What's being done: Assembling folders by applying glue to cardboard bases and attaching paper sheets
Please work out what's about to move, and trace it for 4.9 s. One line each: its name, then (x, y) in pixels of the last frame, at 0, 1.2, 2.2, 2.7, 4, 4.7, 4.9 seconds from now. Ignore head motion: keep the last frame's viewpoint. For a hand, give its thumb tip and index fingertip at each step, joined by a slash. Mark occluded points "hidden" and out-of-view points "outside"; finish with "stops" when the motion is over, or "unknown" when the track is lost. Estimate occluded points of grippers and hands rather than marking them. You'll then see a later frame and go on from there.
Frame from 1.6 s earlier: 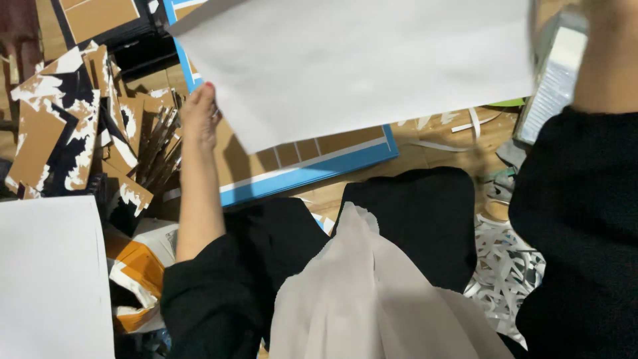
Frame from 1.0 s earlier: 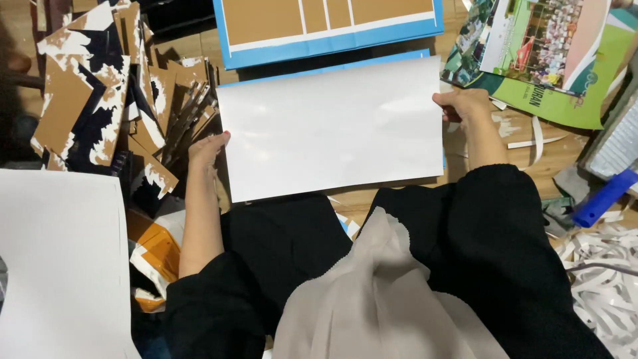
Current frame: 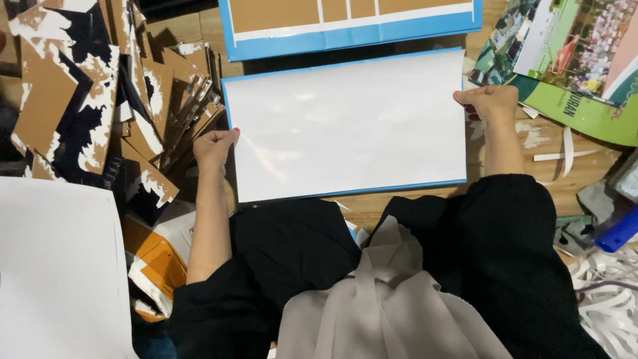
right hand: (454, 94)/(467, 94) (455, 93)/(478, 97) (459, 94)/(479, 102) (459, 94)/(496, 95) (456, 98)/(476, 101) (458, 97)/(464, 100) (459, 105)/(464, 102)

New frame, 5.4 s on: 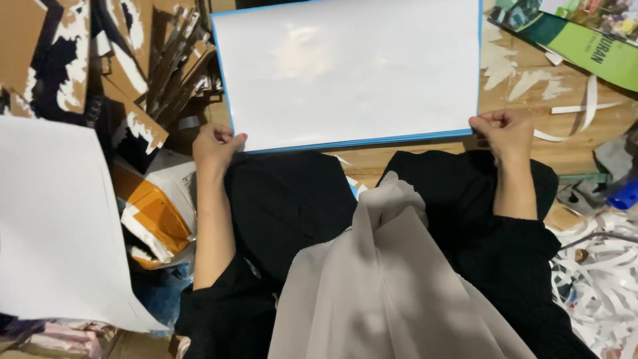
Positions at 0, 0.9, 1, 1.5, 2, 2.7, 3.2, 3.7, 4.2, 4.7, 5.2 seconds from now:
small green scraper: (580, 178) (580, 178) (580, 178) (580, 178) (580, 178) (591, 179) (599, 180) outside (590, 84) (583, 64) outside
grey cloth: (616, 156) (616, 156) (616, 156) (616, 156) (616, 156) (616, 156) (616, 156) (602, 92) (531, 100) (521, 80) (521, 80)
left hand: (243, 137)/(229, 136) (243, 141)/(239, 143) (244, 140)/(238, 142) (240, 139)/(236, 139) (239, 141)/(236, 139) (277, 127)/(264, 116) (356, 168)/(351, 151) (358, 164)/(355, 145) (365, 155)/(362, 135) (355, 113)/(358, 100) (334, 102)/(334, 91)
right hand: (471, 118)/(480, 118) (472, 122)/(479, 124) (472, 121)/(481, 124) (468, 122)/(476, 121) (466, 123)/(480, 117) (577, 157)/(591, 154) (577, 177)/(626, 173) (636, 128)/outside (572, 91)/(604, 70) (569, 75)/(590, 64) (451, 6)/outside

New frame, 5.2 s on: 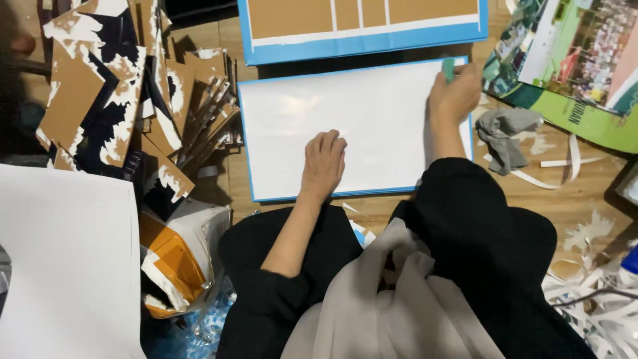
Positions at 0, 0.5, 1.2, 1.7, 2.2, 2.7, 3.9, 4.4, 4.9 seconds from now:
small green scraper: (449, 70) (312, 72) (481, 127) (502, 93) (255, 90) (372, 104) (266, 198) (445, 178) (507, 171)
left hand: (344, 154)/(344, 145) (345, 150)/(340, 145) (262, 145)/(246, 155) (273, 159)/(240, 147) (270, 172)/(264, 164) (266, 170)/(243, 151) (268, 165)/(268, 133) (257, 155)/(266, 129) (268, 159)/(277, 126)
right hand: (443, 77)/(456, 71) (322, 85)/(325, 74) (483, 118)/(482, 118) (492, 97)/(509, 92) (258, 103)/(264, 91) (376, 111)/(383, 102) (273, 203)/(274, 196) (442, 176)/(453, 174) (497, 171)/(510, 173)

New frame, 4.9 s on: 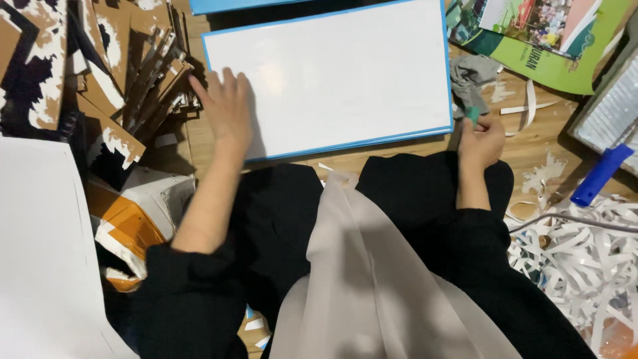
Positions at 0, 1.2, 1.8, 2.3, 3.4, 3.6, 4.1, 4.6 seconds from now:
small green scraper: (473, 116) (226, 157) (215, 100) (437, 3) (499, 148) (502, 154) (510, 171) (510, 171)
grey cloth: (472, 82) (472, 82) (472, 82) (472, 82) (472, 82) (472, 82) (428, 79) (280, 50)
left hand: (233, 120)/(240, 84) (363, 156)/(363, 130) (363, 158)/(354, 130) (367, 157)/(357, 123) (363, 143)/(356, 115) (335, 123)/(329, 99) (314, 118)/(307, 101) (310, 113)/(305, 104)
right hand: (464, 121)/(476, 122) (229, 155)/(235, 151) (212, 99)/(227, 103) (433, 6)/(443, 5) (488, 158)/(511, 142) (489, 118)/(512, 112) (427, 55)/(434, 56) (283, 47)/(283, 42)

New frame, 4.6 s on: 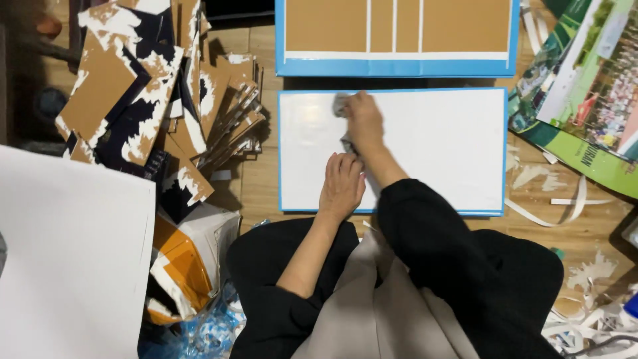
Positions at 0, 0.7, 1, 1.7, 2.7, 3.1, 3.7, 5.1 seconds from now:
grey cloth: (344, 112) (464, 194) (468, 200) (459, 198) (449, 200) (437, 162) (428, 182) (395, 130)
left hand: (364, 175)/(361, 166) (357, 181)/(357, 174) (359, 177)/(358, 170) (364, 172)/(361, 161) (387, 176)/(382, 151) (384, 174)/(379, 149) (380, 167)/(377, 142) (365, 165)/(373, 140)
right hand: (347, 110)/(348, 105) (458, 180)/(460, 182) (442, 198)/(460, 189) (443, 196)/(450, 191) (428, 198)/(432, 196) (424, 158)/(425, 159) (415, 180)/(416, 179) (385, 132)/(387, 133)

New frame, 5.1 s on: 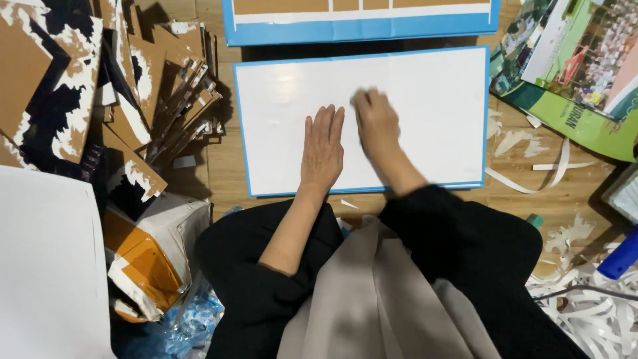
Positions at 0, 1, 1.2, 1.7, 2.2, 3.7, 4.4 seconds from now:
grey cloth: (361, 99) (353, 173) (342, 75) (336, 182) (468, 169) (529, 186) (529, 186)
blue folder base with brown cardboard panels: (361, 12) (361, 12) (361, 12) (361, 12) (361, 12) (390, 56) (367, 142)
left hand: (336, 138)/(342, 110) (291, 127)/(291, 98) (290, 131)/(286, 98) (291, 135)/(286, 100) (301, 127)/(298, 98) (237, 93)/(215, 67) (265, 175)/(239, 157)
right hand: (354, 100)/(358, 101) (347, 171)/(353, 171) (330, 84)/(335, 84) (327, 184)/(332, 181) (487, 132)/(496, 137) (520, 107)/(517, 93) outside

